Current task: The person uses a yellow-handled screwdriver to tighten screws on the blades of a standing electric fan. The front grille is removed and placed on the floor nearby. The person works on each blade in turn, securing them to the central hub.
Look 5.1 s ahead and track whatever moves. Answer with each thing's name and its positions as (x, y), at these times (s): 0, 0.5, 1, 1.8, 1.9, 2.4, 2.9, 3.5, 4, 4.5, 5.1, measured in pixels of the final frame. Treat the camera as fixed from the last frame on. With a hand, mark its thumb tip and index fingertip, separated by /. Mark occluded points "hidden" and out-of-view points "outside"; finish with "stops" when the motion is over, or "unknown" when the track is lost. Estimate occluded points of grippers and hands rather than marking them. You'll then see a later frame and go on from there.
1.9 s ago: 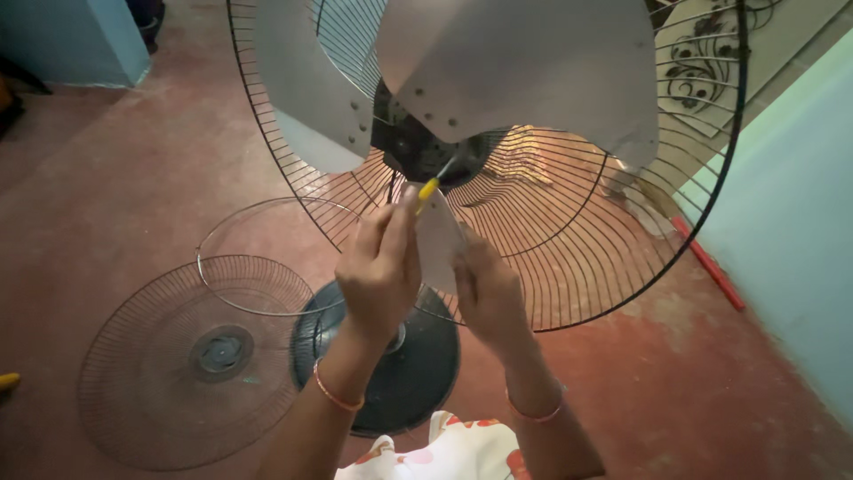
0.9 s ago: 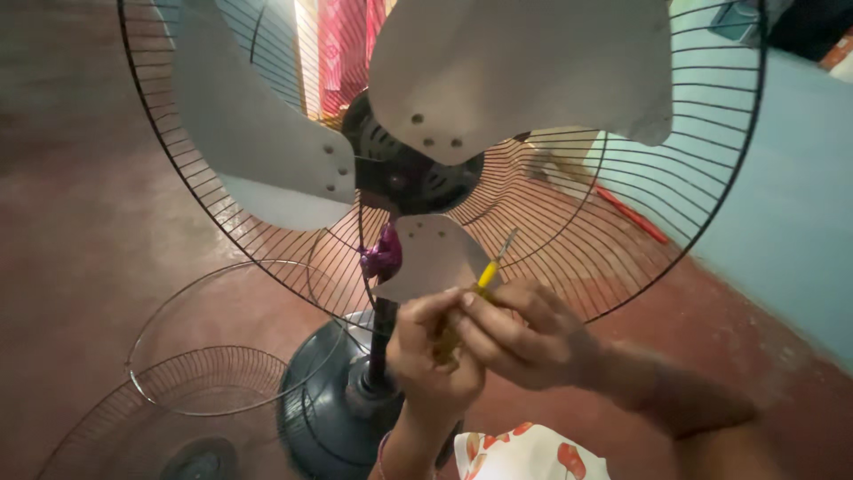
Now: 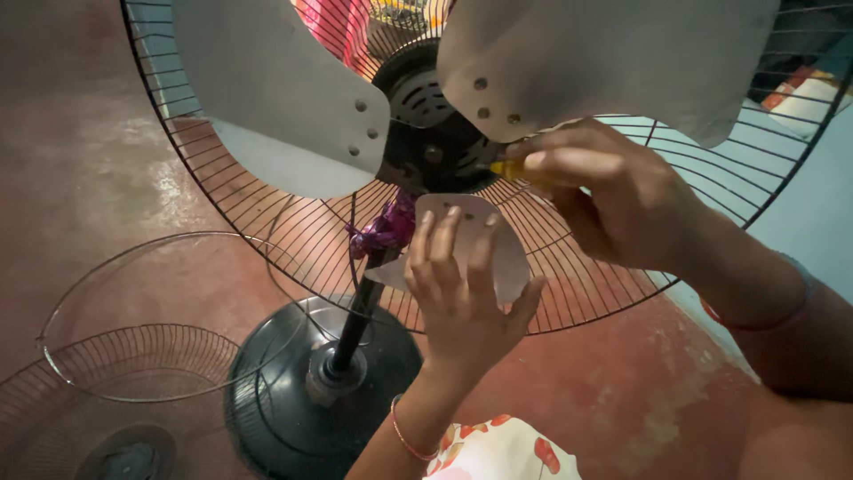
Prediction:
yellow-handled screwdriver: (526, 172) (513, 164) (503, 183) (478, 197) (470, 209) (478, 207) (480, 215) (475, 196) (476, 188) (504, 198) (492, 176)
left hand: (542, 271)/(490, 219) (525, 271)/(487, 218) (473, 274)/(457, 219) (459, 266)/(449, 218) (463, 267)/(451, 222) (434, 262)/(433, 213) (468, 263)/(457, 223) stops
right hand: (541, 181)/(541, 155) (518, 211)/(497, 182) (525, 212)/(510, 195) (490, 243)/(473, 215) (483, 253)/(459, 231) (492, 258)/(471, 236) (487, 259)/(475, 236) (484, 231)/(470, 204) (506, 216)/(473, 198) (553, 233)/(514, 213) (509, 191)/(492, 169)

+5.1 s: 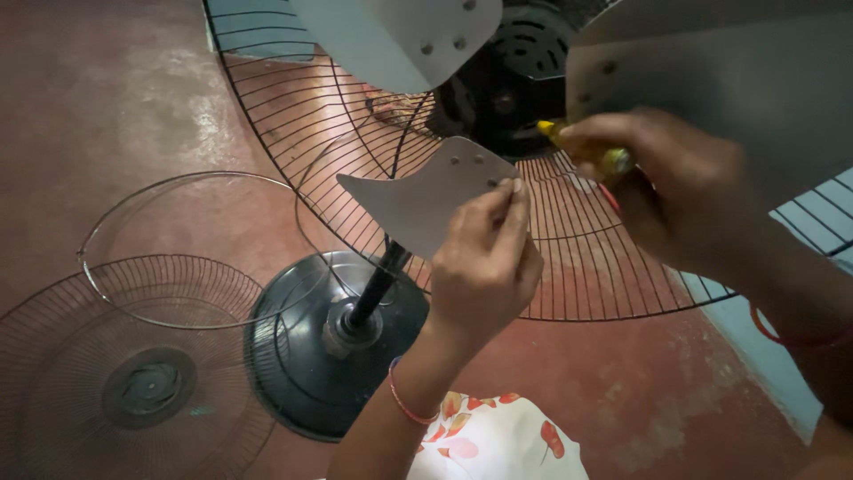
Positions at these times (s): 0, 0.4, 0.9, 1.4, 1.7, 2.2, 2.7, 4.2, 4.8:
yellow-handled screwdriver: (573, 139) (589, 142) (568, 151) (573, 142) (584, 174) (547, 162) (541, 175) (524, 145) (534, 141)
left hand: (520, 232)/(521, 182) (522, 236)/(525, 181) (522, 236)/(525, 180) (526, 237)/(527, 181) (517, 232)/(522, 180) (466, 216)/(480, 169) (464, 214)/(477, 166) (465, 206)/(474, 162) (464, 203)/(471, 166)
right hand: (588, 158)/(576, 131) (603, 165)/(606, 130) (586, 181)/(572, 157) (569, 173)/(584, 129) (604, 199)/(615, 165) (562, 211)/(560, 174) (549, 203)/(551, 171) (534, 183)/(520, 153) (546, 177)/(544, 141)

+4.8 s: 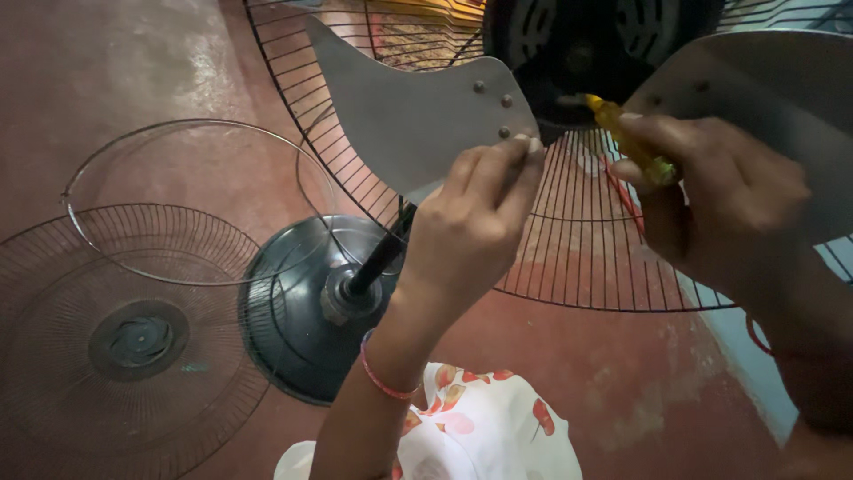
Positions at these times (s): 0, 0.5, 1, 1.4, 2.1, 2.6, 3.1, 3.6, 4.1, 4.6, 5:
yellow-handled screwdriver: (617, 123) (594, 124) (631, 121) (622, 121) (608, 126) (626, 149) (605, 139) (575, 149) (586, 192) (552, 108) (525, 105)
grey three-blade fan rotor: (577, 59) (575, 55) (576, 52) (578, 56) (580, 55) (583, 57) (593, 62) (578, 70) (588, 79) (560, 75) (562, 70)
left hand: (518, 184)/(534, 144) (515, 183)/(531, 142) (515, 185)/(534, 144) (519, 184)/(536, 143) (517, 191)/(538, 144) (523, 187)/(538, 147) (512, 186)/(532, 144) (473, 163)/(494, 123) (466, 139)/(470, 119) (526, 156)/(480, 114) (560, 173)/(516, 131)
right hand: (621, 165)/(633, 124) (619, 162)/(608, 121) (631, 152)/(660, 110) (618, 150)/(638, 112) (608, 164)/(625, 135) (635, 177)/(654, 147) (606, 181)/(618, 144) (584, 194)/(577, 162) (582, 228)/(596, 190) (567, 158)/(566, 101) (535, 136)/(526, 95)

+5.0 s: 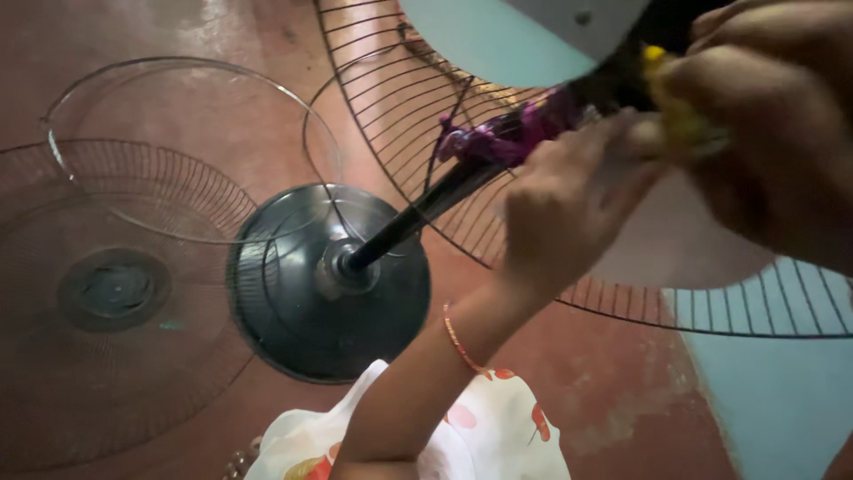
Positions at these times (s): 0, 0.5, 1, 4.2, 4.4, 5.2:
yellow-handled screwdriver: (668, 87) (760, 62) (618, 117) (648, 122) (651, 123) (609, 132)
grey three-blade fan rotor: (693, 56) (694, 52) (683, 52) (734, 50) stops
left hand: (660, 169)/(620, 117) (659, 165)/(643, 115) (629, 145)/(621, 115) (646, 127)/(666, 85) (660, 130)/(659, 74) (641, 117)/(626, 90)
right hand: (663, 123)/(680, 74) (737, 153)/(763, 96) (616, 118)/(591, 75) (790, 81)/(805, 25) (776, 90)/(791, 39) (769, 108)/(769, 71)

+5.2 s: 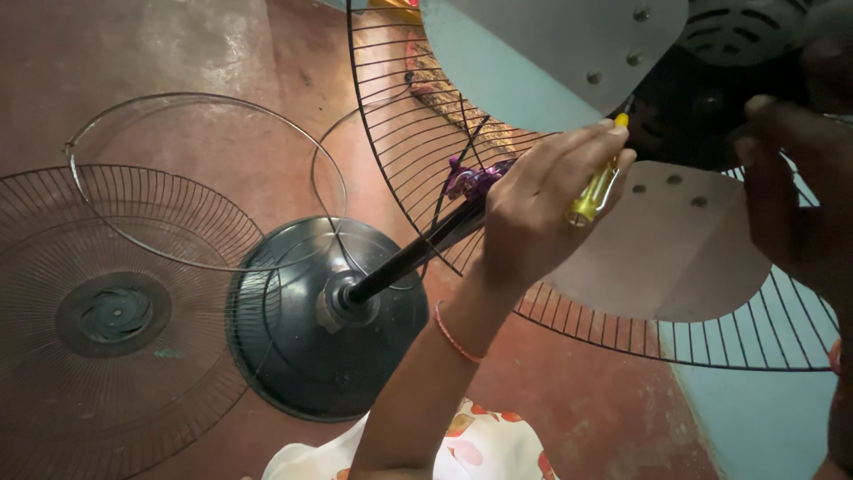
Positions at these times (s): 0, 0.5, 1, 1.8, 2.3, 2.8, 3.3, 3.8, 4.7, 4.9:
yellow-handled screwdriver: (604, 168) (607, 171) (607, 175) (616, 170) (616, 179) (624, 183) (612, 161) (621, 159) (615, 150) (612, 145)
left hand: (631, 156)/(617, 132) (629, 162)/(625, 133) (626, 166)/(635, 146) (628, 170)/(641, 145) (625, 170)/(643, 147) (635, 184)/(648, 149) (623, 166)/(626, 141) (636, 149)/(631, 145) (649, 135)/(626, 127) (667, 148)/(625, 117)
right hand: (743, 151)/(741, 120) (751, 142)/(762, 109) (749, 149)/(756, 109) (743, 151)/(757, 114) (752, 147)/(760, 115) (751, 149)/(759, 116) (759, 144)/(775, 119) (763, 146)/(775, 115) (753, 153)/(770, 122) (751, 157)/(771, 123)

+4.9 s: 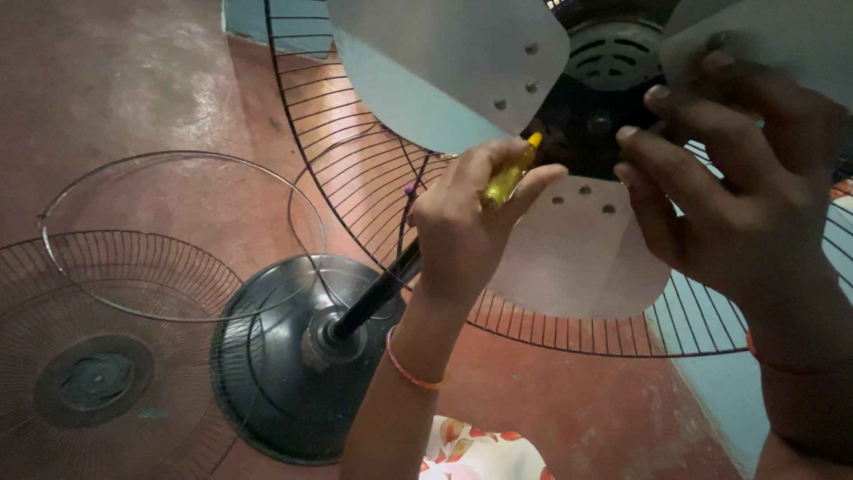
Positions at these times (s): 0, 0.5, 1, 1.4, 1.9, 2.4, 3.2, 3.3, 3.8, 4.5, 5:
yellow-handled screwdriver: (513, 171) (510, 155) (524, 180) (550, 193) (533, 179) (516, 178) (533, 216) (520, 203) (497, 179) (506, 162) (514, 159)
left hand: (559, 169)/(520, 145) (533, 166)/(507, 134) (557, 194)/(522, 156) (565, 203)/(554, 178) (568, 190)/(534, 156) (544, 192)/(510, 154) (571, 250)/(521, 232) (556, 235)/(507, 219) (511, 215)/(475, 189) (543, 189)/(483, 166) (551, 182)/(494, 168)
right hand: (635, 168)/(644, 137) (634, 163)/(640, 130) (641, 163)/(647, 134) (639, 162)/(647, 130) (641, 163)/(645, 133) (637, 166)/(642, 133) (632, 171)/(634, 143) (633, 175)/(632, 142) (636, 176)/(635, 149) (630, 180)/(626, 150) (622, 178)/(625, 147)

